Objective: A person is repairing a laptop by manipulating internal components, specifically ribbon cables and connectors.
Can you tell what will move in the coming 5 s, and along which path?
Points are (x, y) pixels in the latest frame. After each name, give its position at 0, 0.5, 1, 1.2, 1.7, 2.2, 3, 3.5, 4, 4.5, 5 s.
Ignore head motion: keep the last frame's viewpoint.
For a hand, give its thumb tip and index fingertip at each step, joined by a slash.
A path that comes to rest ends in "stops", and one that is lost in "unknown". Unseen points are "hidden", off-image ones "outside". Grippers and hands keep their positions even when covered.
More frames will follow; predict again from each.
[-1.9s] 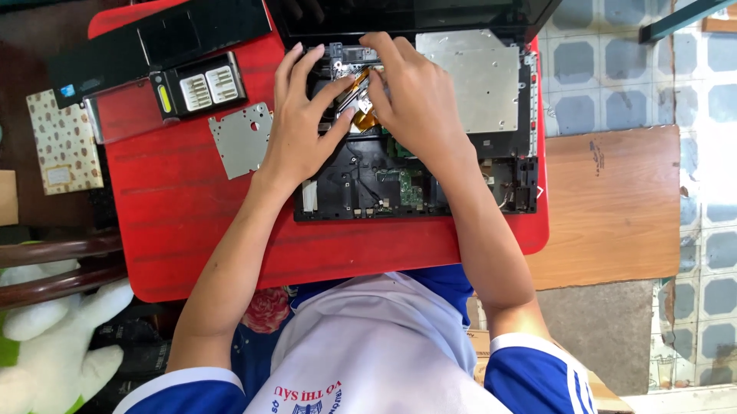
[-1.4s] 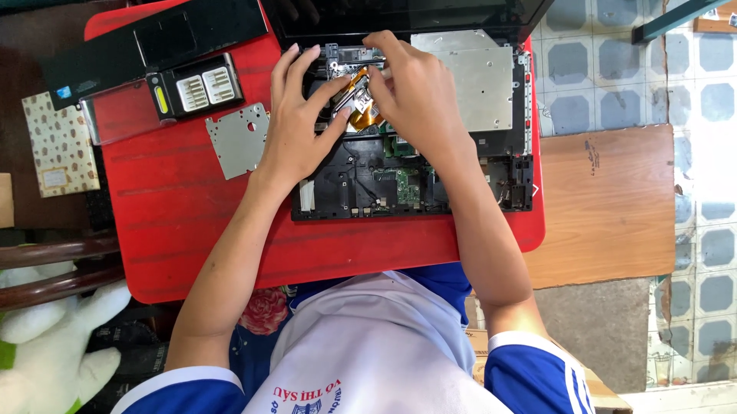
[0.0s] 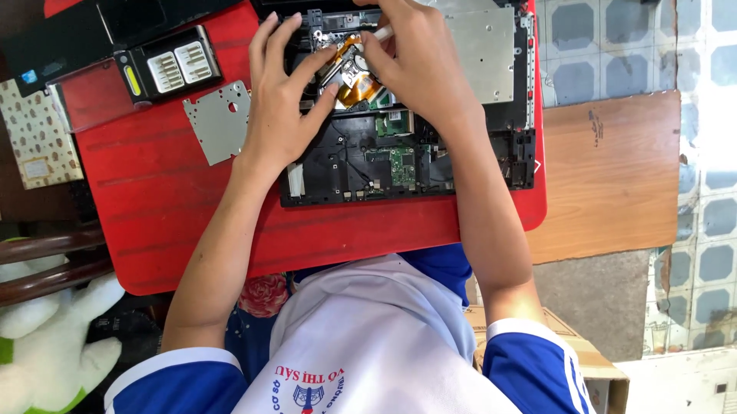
silver precision screwdriver: (382, 33) hidden hidden hidden (376, 42) hidden hidden hidden (368, 43) (369, 37) (370, 31)
right hand: (367, 32)/(355, 1) (356, 31)/(348, 17) (347, 35)/(353, 14) (353, 35)/(353, 9) (358, 45)/(349, 9) (344, 37)/(350, 18) (356, 40)/(347, 20) (353, 40)/(345, 28) (352, 44)/(341, 19) (354, 22)/(349, 3) (349, 25)/(345, 2)

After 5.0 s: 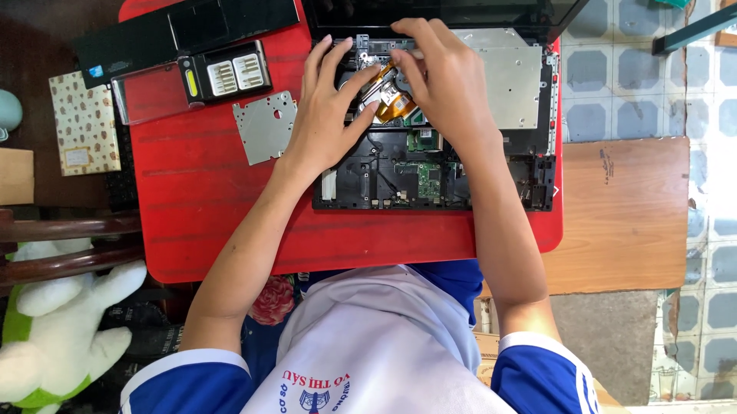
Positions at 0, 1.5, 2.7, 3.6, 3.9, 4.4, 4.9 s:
right hand: (396, 48)/(396, 28) (394, 50)/(402, 50) (399, 60)/(396, 48) (395, 53)/(392, 47) (397, 54)/(393, 47) (395, 62)/(390, 34) (396, 57)/(388, 39)

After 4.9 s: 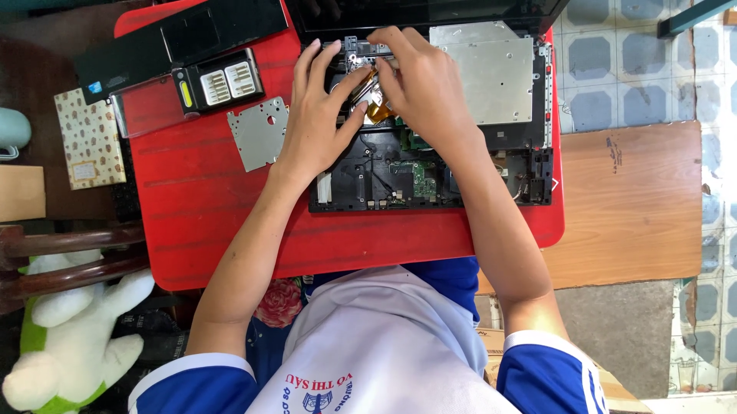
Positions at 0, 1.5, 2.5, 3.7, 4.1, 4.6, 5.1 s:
silver precision screwdriver: hidden (404, 61) hidden (363, 57) (373, 65) (379, 63) (385, 61)
metal drive mechanism with orange ribbon cable: (372, 94) (371, 91) (356, 92) (358, 90) (358, 92) (361, 93) (365, 96)
left hand: (362, 97)/(367, 67) (358, 94)/(343, 45) (349, 81)/(344, 53) stops
right hand: (382, 58)/(373, 40) (383, 51)/(390, 50) (351, 63)/(359, 67) (359, 61)/(356, 52) (363, 60)/(359, 48) (358, 62)/(360, 60) (370, 54)/(368, 51)

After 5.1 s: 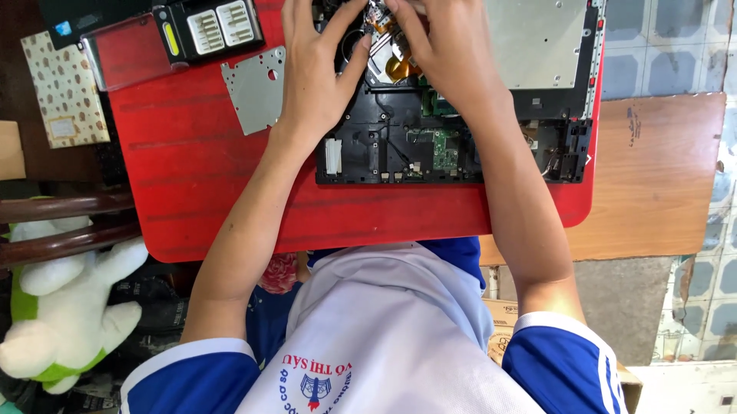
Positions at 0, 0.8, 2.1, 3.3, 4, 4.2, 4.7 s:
silver precision screwdriver: (415, 7) hidden hidden outside outside outside outside
metal drive mechanism with orange ribbon cable: (386, 51) (386, 49) (382, 36) (388, 39) (388, 45) stops
right hand: outside outside/(393, 4) outside outside outside outside outside

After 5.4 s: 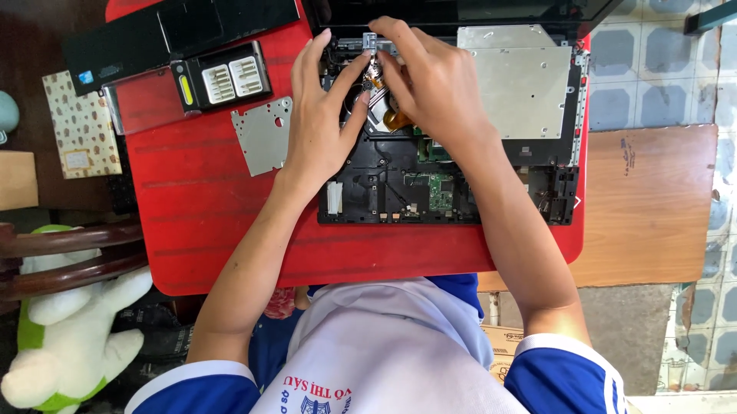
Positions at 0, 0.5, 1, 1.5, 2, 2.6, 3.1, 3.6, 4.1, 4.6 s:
silver precision screwdriver: (404, 56) (397, 58) (417, 41) (415, 45) (411, 48) (407, 53) (414, 50) (407, 56) stops
right hand: (382, 50)/(376, 27) (383, 55)/outside (396, 36)/(404, 6) (394, 38)/(396, 10) (380, 49)/(387, 50) (391, 48)/(384, 18) (399, 44)/(390, 19) (392, 50)/(382, 28) (394, 52)/(384, 37) (392, 55)/(384, 39)

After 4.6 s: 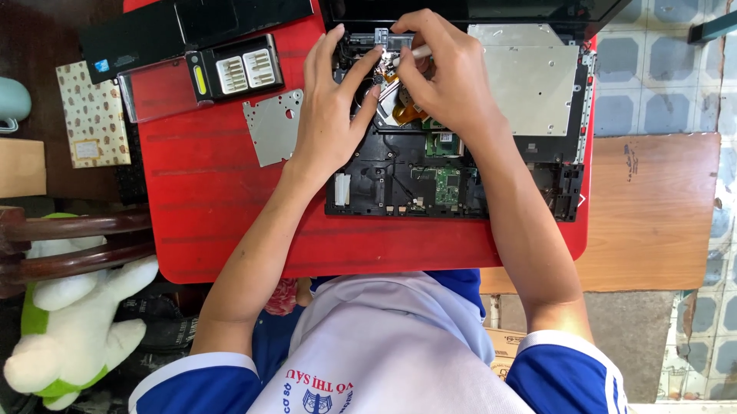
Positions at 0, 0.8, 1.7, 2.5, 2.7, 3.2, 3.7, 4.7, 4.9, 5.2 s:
silver precision screwdriver: (419, 53) (423, 50) (414, 55) (414, 56) (413, 57) (413, 60) (410, 64) (407, 79) stops
right hand: (405, 47)/(397, 31) (402, 43)/(397, 32) (396, 49)/(389, 35) (399, 51)/(388, 34) (400, 50)/(390, 34) (397, 53)/(390, 42) (394, 58)/(385, 47) (397, 69)/(376, 61) (396, 71)/(375, 62) (392, 70)/(389, 71)

